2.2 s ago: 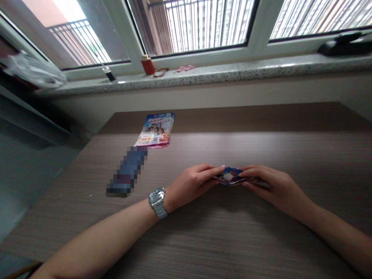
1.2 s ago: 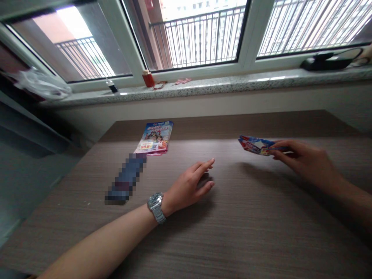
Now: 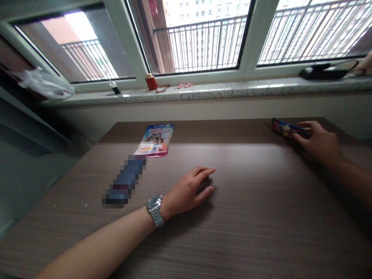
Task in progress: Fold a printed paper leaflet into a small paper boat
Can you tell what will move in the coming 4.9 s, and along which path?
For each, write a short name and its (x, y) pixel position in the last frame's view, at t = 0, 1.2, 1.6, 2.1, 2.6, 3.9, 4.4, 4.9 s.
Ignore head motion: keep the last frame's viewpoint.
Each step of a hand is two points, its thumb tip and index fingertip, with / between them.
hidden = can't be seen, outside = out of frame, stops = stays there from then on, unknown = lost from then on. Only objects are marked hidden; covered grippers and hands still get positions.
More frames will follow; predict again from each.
printed paper leaflet: (155, 139) (155, 139) (155, 139) (155, 139) (155, 140) (189, 160) (215, 171) (217, 174)
left hand: (212, 190)/(218, 170) (213, 191)/(219, 183) (213, 190)/(217, 183) (182, 158)/(184, 147) (174, 155)/(171, 144) (205, 175)/(201, 175) (223, 206)/(224, 202) (220, 191)/(216, 171)
right hand: (291, 135)/(299, 125) (231, 172)/(238, 177) (230, 174)/(238, 178) (231, 174)/(239, 178) (231, 174)/(240, 179) (235, 168)/(242, 175) (234, 170)/(228, 164) (225, 180)/(218, 167)

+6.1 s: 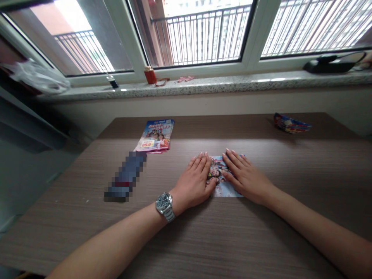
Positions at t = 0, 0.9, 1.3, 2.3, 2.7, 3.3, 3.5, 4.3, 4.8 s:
printed paper leaflet: (219, 175) (221, 172) (218, 164) (217, 165) (217, 166) (217, 167) (218, 167) (218, 166) (219, 169)
right hand: (223, 174)/(222, 157) (230, 170)/(226, 155) (227, 180)/(219, 164) (230, 193)/(219, 173) (230, 190)/(218, 173) (234, 185)/(220, 172) (235, 181)/(222, 172) (235, 181)/(229, 165) (231, 173)/(228, 157)

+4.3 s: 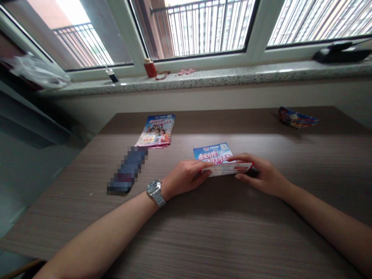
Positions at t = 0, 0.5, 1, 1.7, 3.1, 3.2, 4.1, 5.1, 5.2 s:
printed paper leaflet: (219, 160) (220, 164) (219, 166) (220, 168) (225, 173) (225, 174) (227, 179) stops
left hand: (209, 173)/(215, 167) (208, 167)/(210, 146) (207, 170)/(207, 154) (207, 168)/(206, 153) (207, 163)/(209, 157) (208, 164)/(210, 158) (210, 167)/(211, 162) stops
right hand: (236, 176)/(230, 161) (232, 168)/(230, 152) (230, 169)/(227, 151) (228, 171)/(227, 154) (237, 164)/(234, 157) (238, 164)/(236, 159) (239, 168)/(239, 164) stops

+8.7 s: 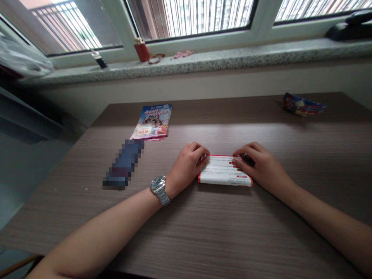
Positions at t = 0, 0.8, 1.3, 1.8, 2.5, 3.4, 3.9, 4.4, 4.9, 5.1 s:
left hand: (208, 158)/(210, 157) (208, 159)/(208, 158) (208, 158)/(207, 156) (208, 158)/(207, 156) (208, 159)/(207, 156) (208, 160)/(217, 158) (210, 162)/(218, 159) (211, 162)/(219, 158) (210, 161)/(218, 158) (207, 159)/(218, 156)
right hand: (236, 160)/(234, 158) (236, 160)/(236, 159) (236, 159)/(236, 160) (236, 160)/(237, 160) (236, 160)/(237, 160) (236, 160)/(236, 159) (237, 156)/(237, 155) (229, 193)/(218, 170) (227, 211)/(218, 174) unknown

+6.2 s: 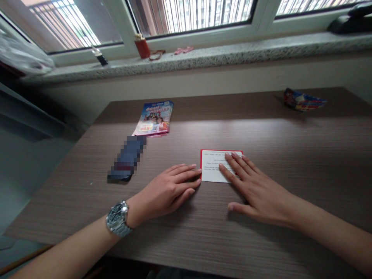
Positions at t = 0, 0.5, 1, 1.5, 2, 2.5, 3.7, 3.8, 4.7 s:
printed paper leaflet: (223, 166) (221, 165) (221, 157) (224, 154) (229, 145) (232, 168) (232, 172) (233, 175) (233, 177)
left hand: (191, 191)/(204, 183) (216, 198)/(225, 181) (214, 174)/(223, 171) (216, 175)/(218, 156) (209, 149)/(206, 142) (217, 160)/(215, 156) (217, 159)/(215, 159) (218, 160)/(216, 160) (216, 156)/(214, 158)

